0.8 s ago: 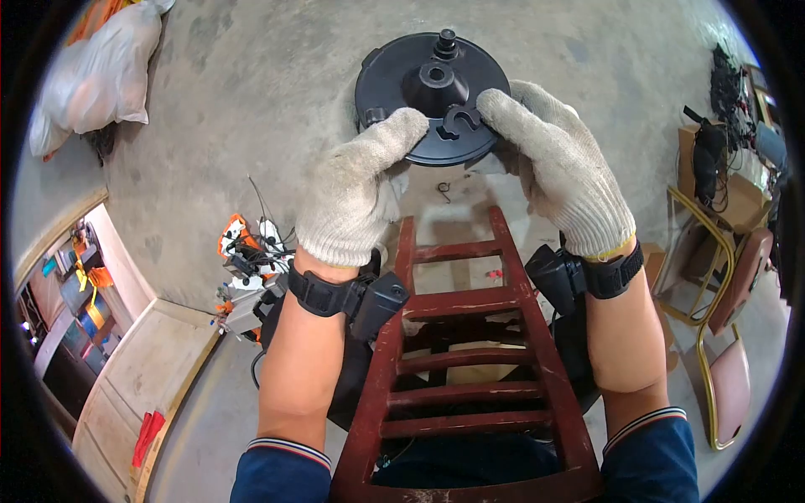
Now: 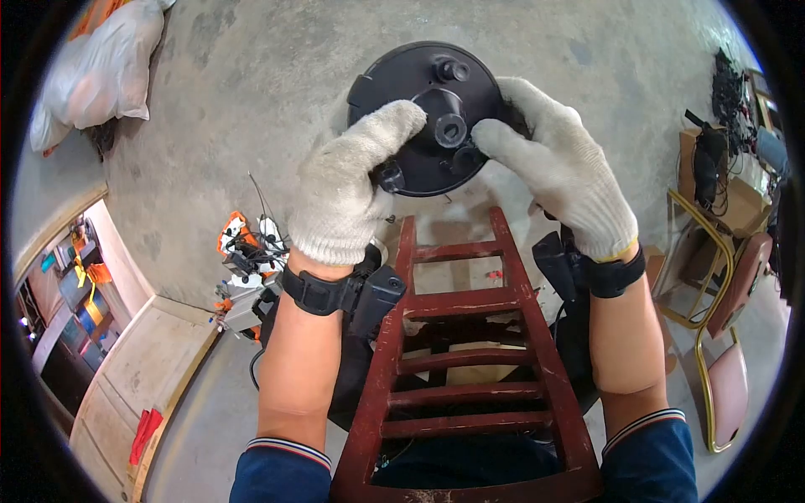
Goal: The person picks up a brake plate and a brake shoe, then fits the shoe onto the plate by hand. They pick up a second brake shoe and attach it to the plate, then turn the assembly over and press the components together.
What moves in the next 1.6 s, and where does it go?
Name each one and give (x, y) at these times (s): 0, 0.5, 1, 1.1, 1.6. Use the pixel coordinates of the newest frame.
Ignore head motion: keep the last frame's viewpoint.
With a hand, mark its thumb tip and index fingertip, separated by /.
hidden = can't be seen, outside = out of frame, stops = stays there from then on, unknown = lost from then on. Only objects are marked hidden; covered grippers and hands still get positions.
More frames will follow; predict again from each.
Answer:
left hand: (407, 155)/(415, 115) (448, 130)/(411, 82) (460, 144)/(425, 93) (454, 143)/(423, 95) (444, 134)/(412, 86)
right hand: (483, 132)/(488, 99) (476, 123)/(485, 117) (485, 139)/(475, 119) (483, 138)/(472, 119) (476, 160)/(464, 114)

